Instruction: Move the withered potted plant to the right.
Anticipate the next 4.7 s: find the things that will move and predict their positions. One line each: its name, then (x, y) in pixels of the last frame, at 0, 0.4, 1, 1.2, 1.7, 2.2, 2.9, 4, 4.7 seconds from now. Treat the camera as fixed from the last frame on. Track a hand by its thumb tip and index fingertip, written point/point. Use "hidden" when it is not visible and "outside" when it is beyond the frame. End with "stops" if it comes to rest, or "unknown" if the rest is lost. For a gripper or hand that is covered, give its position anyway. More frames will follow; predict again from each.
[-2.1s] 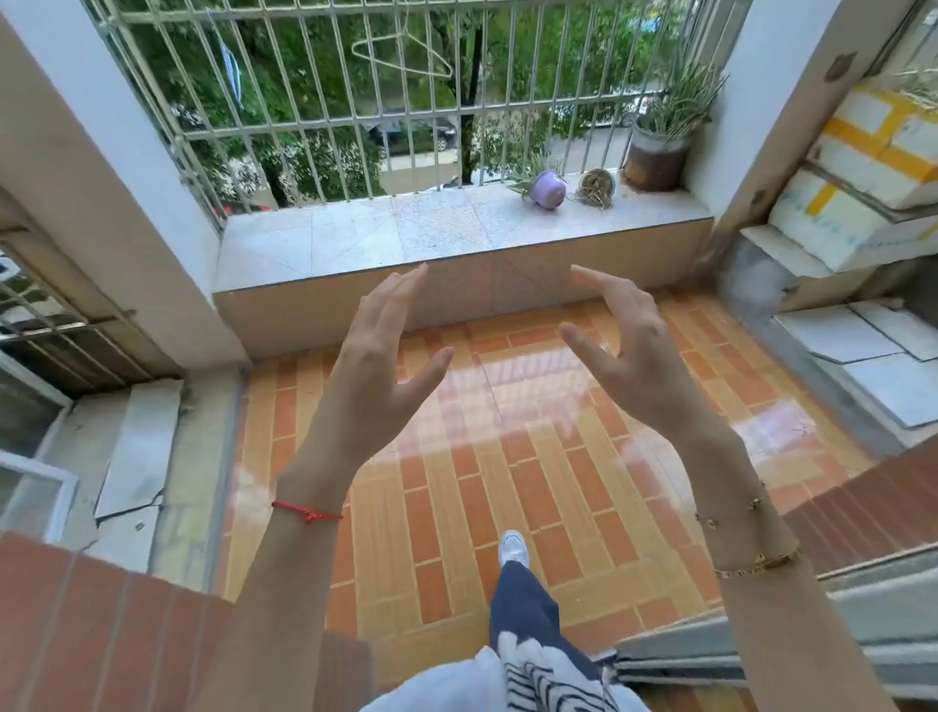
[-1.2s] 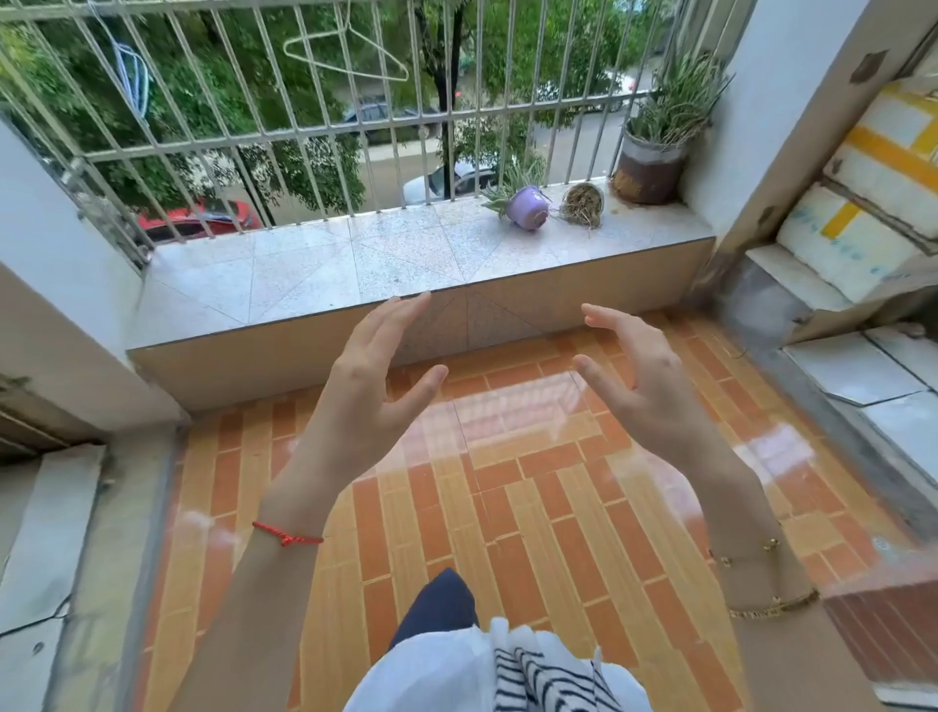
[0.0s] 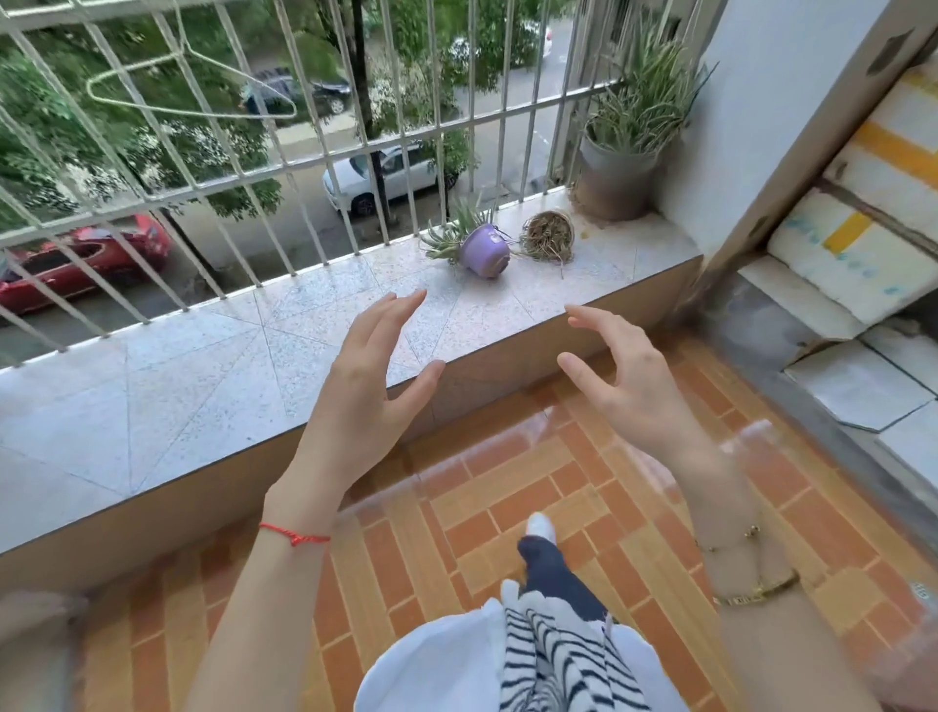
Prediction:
small pot with withered plant: (548, 235) (548, 235) (548, 235) (548, 235) (548, 235) (548, 235) (548, 235) (550, 227) (563, 213)
left hand: (436, 362)/(420, 292) (495, 240)/(481, 192) (530, 155)/(515, 128) (525, 147)/(511, 120) (520, 123)/(508, 99) (530, 124)/(523, 114) (540, 196)/(535, 202) (546, 244)/(545, 255) (551, 221)/(550, 231)
right hand: (564, 357)/(566, 308) (566, 248)/(565, 218) (568, 154)/(562, 141) (566, 148)/(560, 136) (565, 120)/(561, 111) (569, 111)/(565, 107) (568, 179)/(565, 181) (564, 210)/(560, 207) (584, 200)/(581, 199)

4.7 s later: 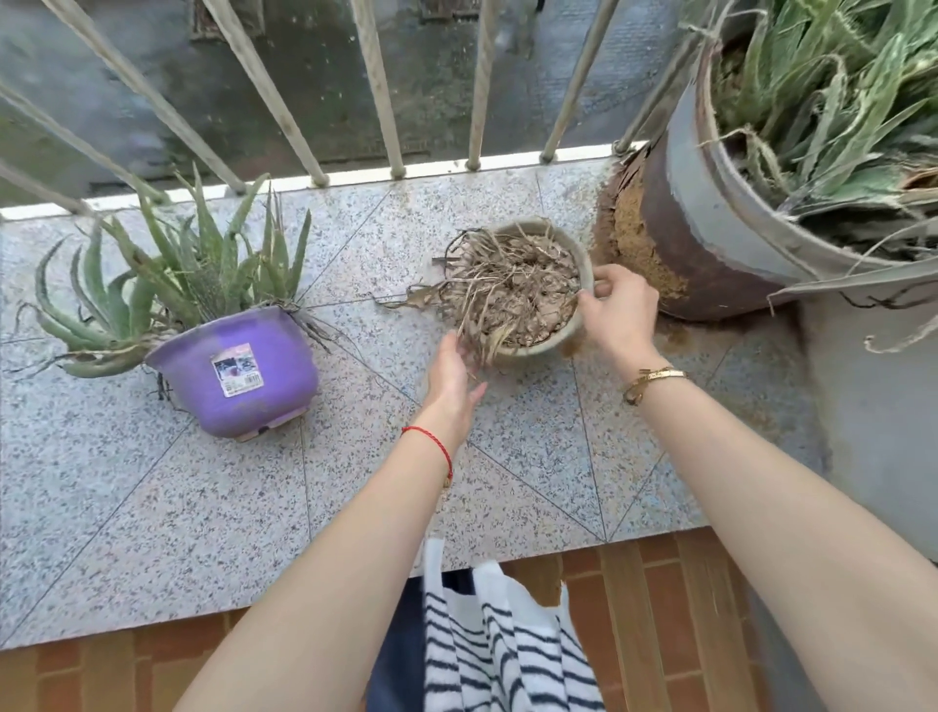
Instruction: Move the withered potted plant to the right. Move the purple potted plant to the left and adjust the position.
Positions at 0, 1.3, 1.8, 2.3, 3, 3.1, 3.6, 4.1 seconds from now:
small pot with withered plant: (522, 289) (552, 278) (556, 274) (560, 258) stops
left hand: (453, 335)/(460, 336) (483, 287)/(484, 292) (496, 294)/(493, 295) (497, 259)/(494, 259) (423, 287)/(441, 285) (400, 292)/(421, 286) (196, 344)/(200, 346) (155, 336)/(192, 373)
right hand: (587, 287)/(588, 271) (611, 300)/(611, 296) (620, 291)/(621, 287) (614, 292)/(617, 289) (535, 297)/(558, 310) (502, 300)/(503, 301) (308, 319)/(303, 325) (227, 297)/(276, 331)

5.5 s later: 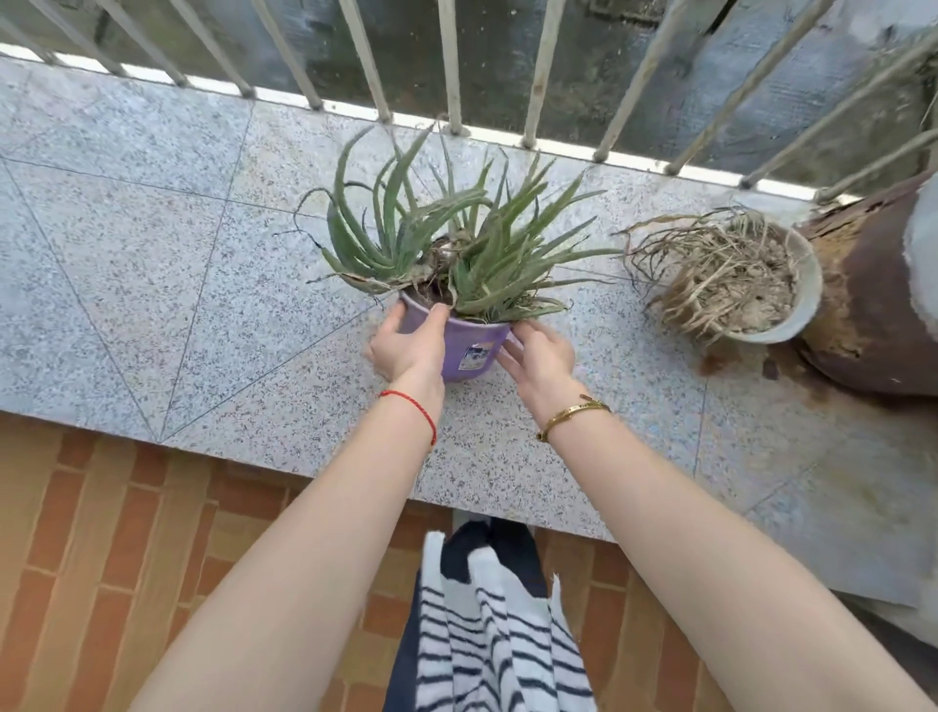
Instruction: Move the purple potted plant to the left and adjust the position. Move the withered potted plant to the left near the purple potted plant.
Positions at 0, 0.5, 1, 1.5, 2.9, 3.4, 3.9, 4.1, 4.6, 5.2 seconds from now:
small pot with withered plant: (747, 279) (747, 279) (747, 279) (747, 279) (747, 279) (754, 279) (753, 259) (747, 247) (749, 239) (749, 239)
purple pot with aloe plant: (457, 310) (450, 333) (439, 368) (478, 315) (597, 206) stops
left hand: (443, 303)/(401, 301) (426, 368)/(394, 358) (410, 432)/(397, 410) (456, 364)/(437, 346) (604, 316)/(609, 313) (717, 323)/(688, 313) (711, 331)/(681, 294) (691, 332)/(662, 298) (562, 306)/(553, 295) (568, 251)/(548, 249)
right hand: (508, 336)/(515, 323) (502, 393)/(499, 368) (506, 425)/(496, 394) (535, 390)/(534, 344) (711, 364)/(709, 354) (783, 330)/(770, 336) (765, 321)/(755, 321) (763, 304)/(751, 306) (716, 315)/(705, 309) (660, 279)/(646, 267)

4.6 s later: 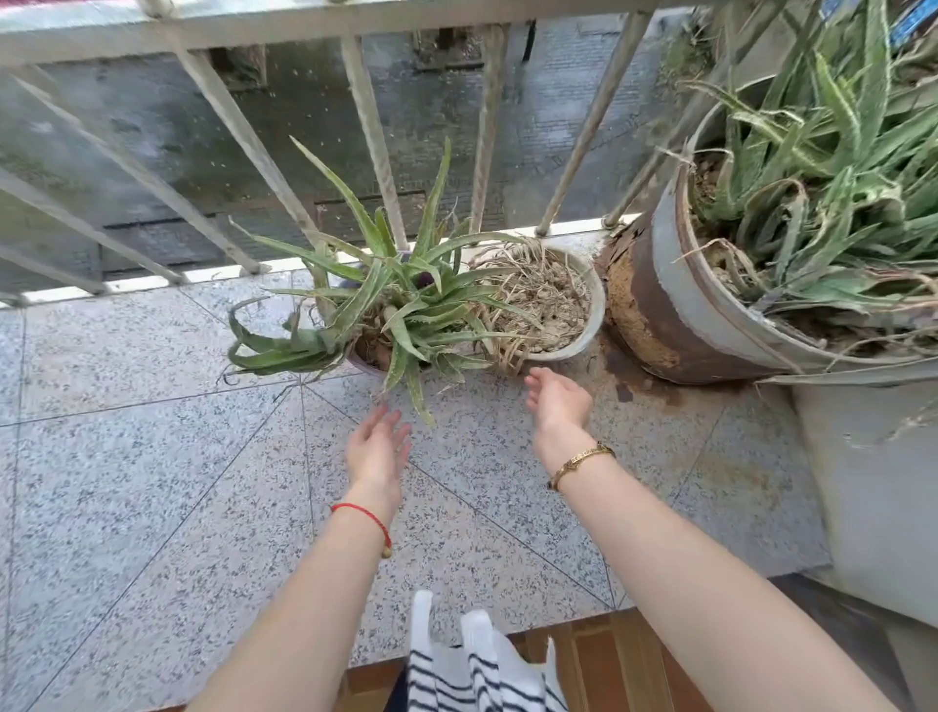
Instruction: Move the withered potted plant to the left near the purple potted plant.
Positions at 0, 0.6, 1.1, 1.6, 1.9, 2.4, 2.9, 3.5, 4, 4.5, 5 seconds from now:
purple pot with aloe plant: (396, 311) (395, 318) (393, 318) (397, 325) (397, 323) (403, 324) stops
left hand: (393, 424)/(388, 409) (372, 376)/(362, 371) (381, 375)/(361, 371) (400, 385)/(381, 383) (407, 380)/(382, 382) (407, 386)/(387, 386) (432, 436)/(419, 420) (558, 399)/(513, 365) (549, 407)/(509, 367) (542, 413)/(504, 373) (385, 433)/(379, 406)
right hand: (538, 379)/(529, 374) (473, 366)/(457, 359) (509, 352)/(458, 346) (514, 344)/(472, 350) (519, 344)/(477, 352) (530, 358)/(480, 364) (564, 391)/(536, 399) (574, 345)/(585, 339) (570, 362)/(586, 345) (575, 359)/(593, 340) (593, 381)/(566, 377)

